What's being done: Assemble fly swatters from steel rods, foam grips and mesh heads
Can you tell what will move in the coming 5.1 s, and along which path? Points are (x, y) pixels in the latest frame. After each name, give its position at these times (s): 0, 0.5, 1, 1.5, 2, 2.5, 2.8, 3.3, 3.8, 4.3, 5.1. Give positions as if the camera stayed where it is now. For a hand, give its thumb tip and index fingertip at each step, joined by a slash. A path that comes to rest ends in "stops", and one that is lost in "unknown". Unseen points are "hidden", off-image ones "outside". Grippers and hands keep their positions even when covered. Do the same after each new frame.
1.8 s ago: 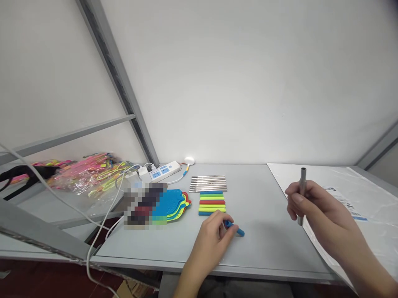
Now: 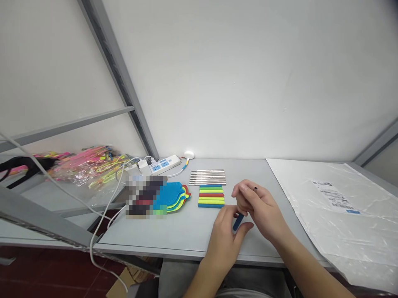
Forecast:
telescopic steel rod: (250, 198) (249, 198) (246, 203) (241, 207) (242, 206) (242, 205) (231, 206) (220, 219) (249, 201) (236, 207) (211, 229)
blue foam grip: (238, 221) (238, 223) (236, 223) (234, 224) (234, 224) (234, 227) (233, 221) (230, 229) (242, 230) (239, 226) hidden
blue mesh swatter head: (169, 194) (169, 194) (169, 194) (169, 194) (169, 194) (169, 194) (168, 197) (170, 197) (220, 210) (212, 202) (174, 205)
left hand: (246, 221)/(243, 216) (196, 214)/(196, 218) (197, 215)/(197, 220) (199, 215)/(199, 220) (199, 215)/(199, 219) (180, 211)/(179, 207) (173, 207)/(166, 195) (170, 210)/(174, 205) (208, 227)/(224, 231) (211, 215)/(214, 208) (183, 217)/(192, 213)
right hand: (242, 184)/(235, 196) (241, 185)/(237, 200) (236, 193)/(234, 207) (231, 198)/(231, 212) (231, 198)/(231, 212) (231, 198)/(231, 211) (222, 213)/(225, 225) (219, 226)/(223, 235) (236, 213)/(232, 218) (227, 219)/(224, 219) (215, 237)/(207, 238)

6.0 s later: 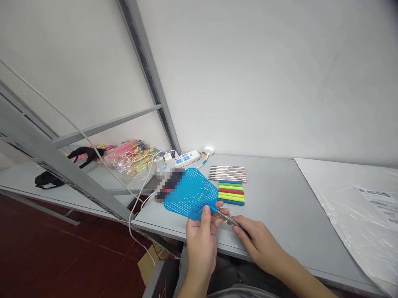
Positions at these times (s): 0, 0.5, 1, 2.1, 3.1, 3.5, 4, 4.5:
telescopic steel rod: (229, 219) (230, 216) (234, 215) (238, 221) (250, 218) (246, 217) (225, 201) (213, 187)
blue foam grip: hidden hidden hidden hidden hidden (356, 274) (367, 255) (378, 237)
blue mesh swatter head: (192, 195) (194, 193) (204, 193) (206, 196) (177, 191) (181, 185) (149, 164) (133, 165)
left hand: (208, 206)/(212, 202) (212, 204)/(215, 201) (220, 203)/(227, 203) (227, 214)/(229, 209) (204, 201)/(212, 201) (244, 213)/(257, 218) (182, 177)/(187, 183) (208, 185)/(214, 182)
right hand: (235, 229)/(228, 232) (235, 226)/(227, 218) (239, 223)/(228, 211) (243, 227)/(242, 240) (288, 237)/(287, 242) (275, 237)/(271, 235) (316, 252)/(312, 248) (305, 218)/(304, 215)

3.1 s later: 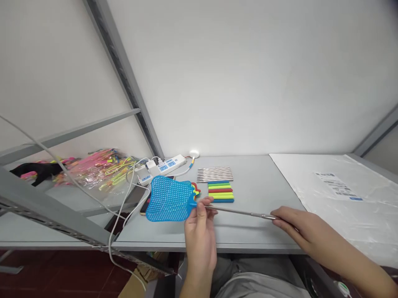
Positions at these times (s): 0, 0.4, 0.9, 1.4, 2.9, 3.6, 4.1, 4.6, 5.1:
telescopic steel rod: (243, 213) (240, 212) (219, 201) (205, 190) (216, 173) (268, 201) (252, 210) (264, 214) (293, 220)
blue foam grip: hidden (326, 239) (331, 222) (335, 206) (338, 190) hidden hidden hidden hidden
blue mesh swatter head: (170, 199) (173, 191) (136, 174) (116, 177) (136, 161) (157, 174) (162, 194) (170, 196) (195, 210)
left hand: (199, 204)/(206, 203) (238, 209)/(250, 212) (173, 184)/(179, 190) (201, 188)/(206, 184) (203, 167)/(208, 168) (231, 188)/(238, 188) (169, 190)/(185, 187) (183, 194)/(192, 183) (208, 204)/(220, 193)
right hand: (276, 223)/(275, 228) (266, 225)/(262, 225) (297, 231)/(293, 229) (286, 204)/(284, 201) (334, 193)/(339, 182) (326, 222)/(303, 216) (356, 223)/(355, 234) unknown

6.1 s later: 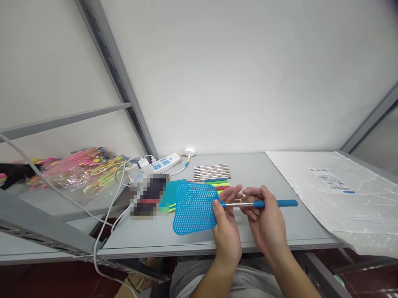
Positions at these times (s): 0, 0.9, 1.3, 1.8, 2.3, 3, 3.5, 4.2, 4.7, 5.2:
telescopic steel rod: (240, 204) (229, 205) (271, 183) (263, 179) hidden hidden hidden (262, 177) stops
blue foam grip: (275, 204) (247, 222) (279, 194) (271, 195) hidden hidden (268, 194) stops
blue mesh swatter head: (195, 208) (196, 178) (260, 166) (254, 164) stops
telescopic steel rod: hidden hidden hidden hidden hidden (211, 167) (213, 154) (284, 203) (264, 202) (264, 202)
blue foam grip: (220, 199) (220, 199) (220, 199) (220, 199) (220, 199) (220, 200) (220, 200) (226, 208) (246, 218) (234, 207)
left hand: (214, 201)/(230, 193) (215, 188)/(233, 190) (235, 198)/(241, 191) (224, 198)/(226, 194) (219, 198)/(222, 190) (221, 203)/(220, 205) (223, 207)/(220, 201) (230, 211)/(227, 210) (248, 225)/(252, 214) (234, 211)/(238, 199)
right hand: (259, 187)/(246, 194) (249, 226)/(239, 221) (281, 196)/(279, 202) (269, 195)/(273, 192) (248, 176)/(249, 173) (208, 167)/(207, 164) (215, 156)/(215, 157) (276, 205)/(276, 204) (264, 202)/(263, 201) (260, 206)/(262, 203)

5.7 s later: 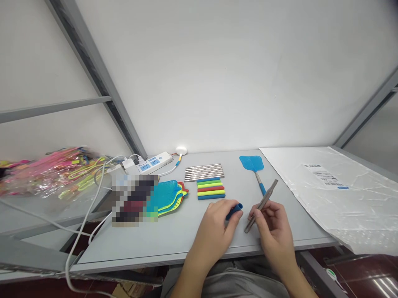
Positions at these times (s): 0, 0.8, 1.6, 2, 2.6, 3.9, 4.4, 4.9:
telescopic steel rod: (261, 205) (257, 185) (243, 186) (242, 187) (241, 192) hidden hidden (190, 178)
blue foam grip: (233, 212) (235, 207) (237, 209) (236, 209) (233, 212) hidden hidden (173, 206)
blue mesh swatter head: (163, 195) (163, 195) (163, 195) (163, 195) (163, 195) (159, 199) (169, 204) (253, 167)
left hand: (240, 214)/(243, 208) (238, 214)/(244, 206) (238, 214)/(239, 217) (236, 213)/(239, 217) (235, 213)/(239, 220) unknown
right hand: (257, 211)/(260, 207) (245, 199)/(250, 190) (234, 171)/(241, 192) (231, 177)/(238, 195) (231, 185)/(239, 202) (151, 224)/(152, 196) (173, 211)/(167, 204) (252, 180)/(250, 179)

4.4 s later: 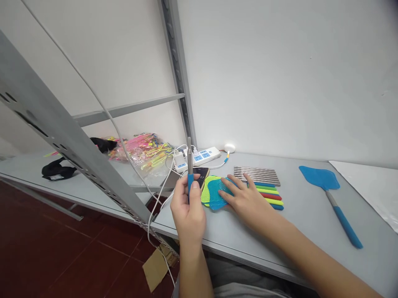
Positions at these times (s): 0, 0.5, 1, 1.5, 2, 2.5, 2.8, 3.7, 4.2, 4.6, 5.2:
telescopic steel rod: hidden (257, 174) (319, 218) (312, 223) (312, 224) (333, 233) (341, 236) (331, 241) (322, 243) (371, 256) outside
blue foam grip: hidden (237, 197) (282, 222) (277, 220) (279, 220) (299, 230) (308, 234) (272, 230) (254, 228) (254, 230) (230, 201)
blue mesh swatter head: (220, 194) (344, 179) outside outside outside outside outside outside outside hidden hidden
right hand: (227, 201)/(220, 193) (345, 195)/(338, 194) outside/(394, 256) (396, 245)/outside (394, 244)/(396, 250) (383, 236)/(361, 233) (389, 237)/(363, 230) (351, 240)/(346, 246) (362, 245)/(347, 243) outside outside

